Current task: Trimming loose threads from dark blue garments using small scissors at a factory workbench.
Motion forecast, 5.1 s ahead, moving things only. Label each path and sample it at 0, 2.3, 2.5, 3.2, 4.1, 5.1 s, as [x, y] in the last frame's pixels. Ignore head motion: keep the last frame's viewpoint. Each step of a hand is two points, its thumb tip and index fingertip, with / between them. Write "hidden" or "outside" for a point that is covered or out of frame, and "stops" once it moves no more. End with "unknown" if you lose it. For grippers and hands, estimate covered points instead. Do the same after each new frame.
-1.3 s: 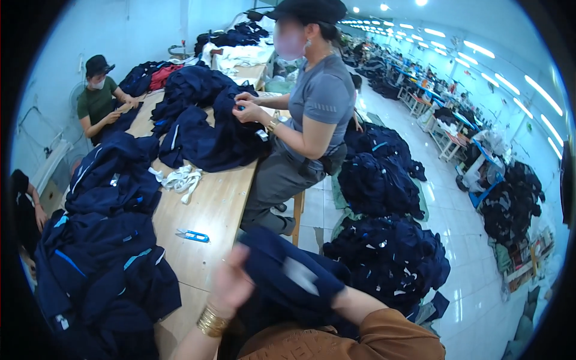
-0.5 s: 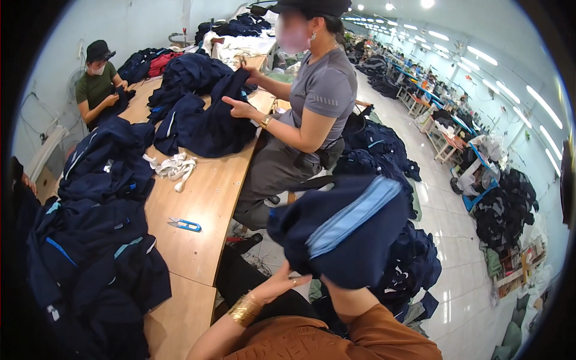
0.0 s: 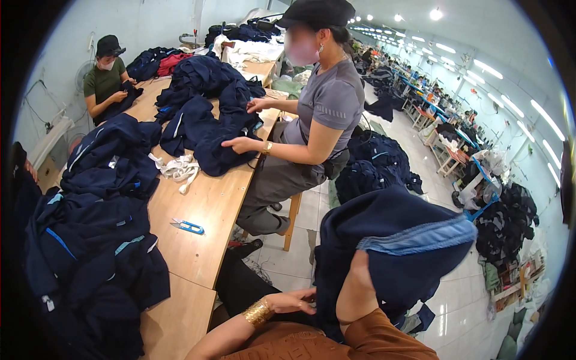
navy garment with light blue trim: [387, 247] [225, 291] [204, 274] [194, 296] [186, 295] [196, 290]
left hand: [315, 309]/[325, 295] [130, 337]/[119, 315] [137, 314]/[129, 303] [147, 321]/[142, 321] [189, 291]/[181, 286] [163, 283]/[159, 280]
right hand: [358, 177]/[370, 161] [320, 223]/[307, 207] [281, 223]/[269, 203] [268, 266]/[268, 259] [178, 249]/[177, 247] [220, 289]/[214, 285]

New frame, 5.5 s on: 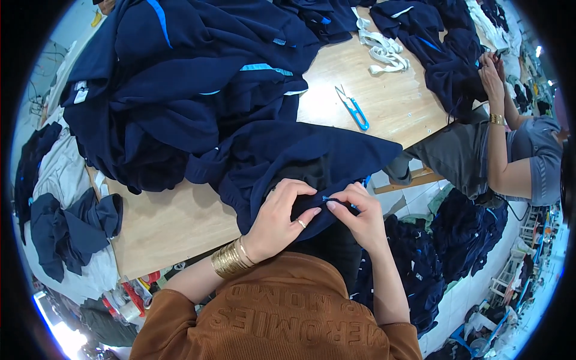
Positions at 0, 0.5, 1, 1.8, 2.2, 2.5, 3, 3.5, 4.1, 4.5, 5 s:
navy garment with light blue trim: [292, 166] [293, 168] [290, 166] [288, 164] stops
blue thread snips: [353, 108] [353, 108] [353, 108] [353, 108] [351, 104] [365, 130] [338, 212] [337, 213] [334, 214] [343, 212] [339, 217]
left hand: [314, 209]/[314, 195] [316, 212]/[313, 203] [317, 210]/[313, 202] [314, 204]/[311, 196] [317, 207]/[314, 203] [313, 207]/[313, 202] [311, 210]/[312, 200] [310, 213]/[311, 202] [312, 216]/[312, 207] [312, 218]/[311, 210] [312, 214]/[311, 205]
right hand: [331, 205]/[333, 201] [329, 209]/[328, 207] [326, 206]/[330, 202] [358, 147]/[361, 140] [351, 115]/[360, 108] [372, 133]/[363, 125] [330, 223]/[347, 209] [333, 222]/[346, 208] [331, 221]/[345, 211] [337, 219]/[349, 212] [328, 225]/[348, 216]

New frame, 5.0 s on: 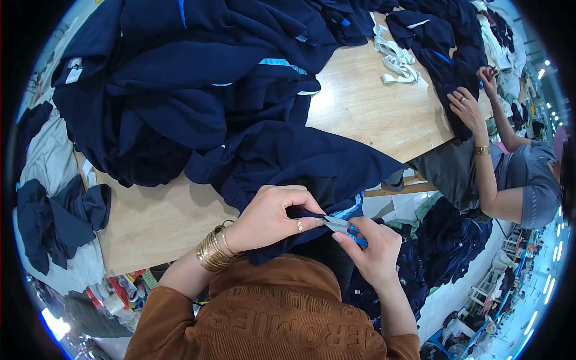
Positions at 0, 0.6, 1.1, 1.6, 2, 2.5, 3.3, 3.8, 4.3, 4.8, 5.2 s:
navy garment with light blue trim: [292, 169] [295, 171] [300, 190] [364, 114] [304, 161] [293, 171] [281, 172] [293, 176] [300, 187] stops
blue thread snips: [347, 229] [373, 211] [392, 183] [532, 227] [381, 241] [403, 215] [359, 131] [414, 210] [403, 201] [366, 171] [369, 172]
left hand: [318, 224]/[318, 214] [312, 231]/[313, 222] [263, 169]/[270, 129] [199, 79]/[243, 21] [224, 197]/[235, 167] [186, 160]/[189, 150] [218, 140]/[212, 140] [206, 166]/[205, 162] [266, 193]/[271, 180] [298, 158]/[296, 151] [255, 228]/[259, 221]
right hand: [332, 235]/[352, 226] [356, 215]/[371, 208] [382, 185]/[391, 183] [519, 205]/[522, 205] [372, 247]/[378, 240] [390, 208]/[388, 204] [351, 133]/[345, 117] [395, 204]/[397, 199] [386, 203]/[384, 195] [353, 172]/[359, 153] [356, 169]/[361, 158]

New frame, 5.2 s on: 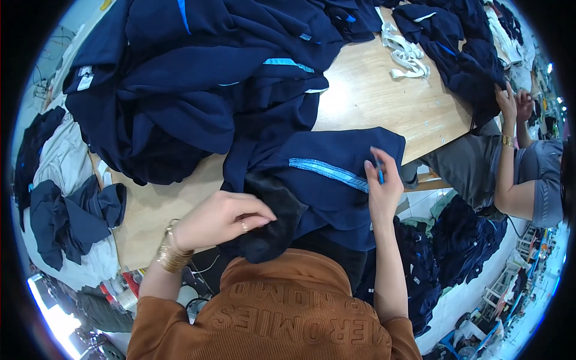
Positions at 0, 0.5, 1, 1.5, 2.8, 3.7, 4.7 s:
navy garment with light blue trim: [311, 187] [307, 182] [309, 182] [311, 180] [304, 191] [294, 194] [299, 193]
blue thread snips: [379, 168] [350, 187] [352, 188] [336, 207] [345, 177] [337, 172] [313, 171]
left hand: [265, 224]/[269, 217] [291, 206]/[294, 193] [316, 198]/[312, 195] [320, 190]/[313, 189] [290, 161]/[291, 154] [279, 158]/[278, 154] [286, 159]/[284, 156]
right hand: [366, 166]/[372, 154] [325, 191]/[328, 193] [334, 197]/[344, 188] [328, 210]/[342, 206] [329, 182]/[344, 172] [325, 178]/[342, 168] [306, 173]/[325, 172]

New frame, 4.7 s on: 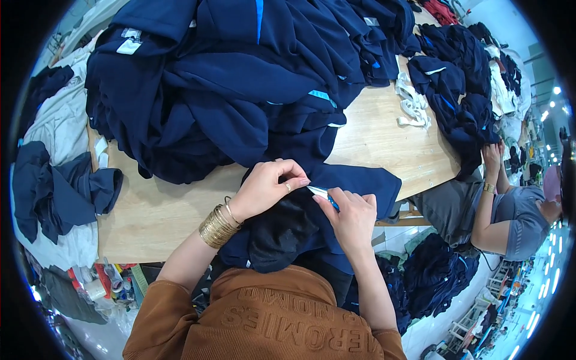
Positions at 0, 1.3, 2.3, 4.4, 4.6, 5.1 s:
navy garment with light blue trim: [311, 214] [344, 219] [354, 217] [350, 217] stops
blue thread snips: [325, 196] [419, 226] [392, 246] stops
left hand: [305, 182]/[301, 179] [333, 212]/[343, 204] [381, 224]/[373, 230] [379, 230]/[367, 240] stops
right hand: [320, 198]/[335, 199] [403, 222]/[397, 220] [382, 245]/[397, 239] [380, 248]/[396, 242] stops

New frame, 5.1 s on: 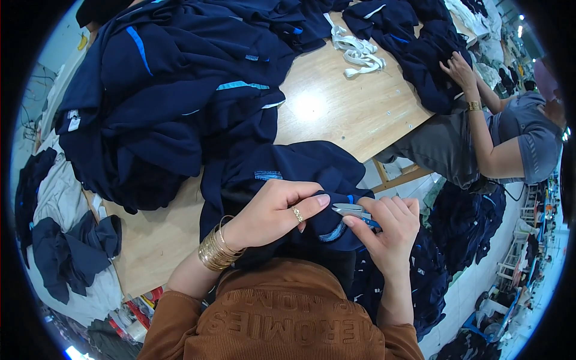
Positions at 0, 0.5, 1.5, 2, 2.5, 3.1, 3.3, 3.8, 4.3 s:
blue thread snips: [356, 213] [359, 214] [358, 216] [355, 218] [369, 206] [351, 216] [348, 214] [357, 210] [370, 198]
left hand: [327, 197]/[319, 215] [328, 197]/[322, 215] [323, 194]/[318, 213] [325, 198]/[318, 214] [324, 197]/[320, 214] [324, 186]/[319, 205] [326, 188]/[321, 208] [325, 190]/[317, 210] [282, 181]/[283, 177]
right hand: [345, 218]/[364, 207] [346, 218]/[362, 208] [344, 221]/[361, 210] [340, 222]/[359, 209] [350, 212]/[366, 201] [338, 222]/[359, 210] [336, 220]/[358, 207] [342, 214]/[361, 204] [349, 193]/[356, 187]

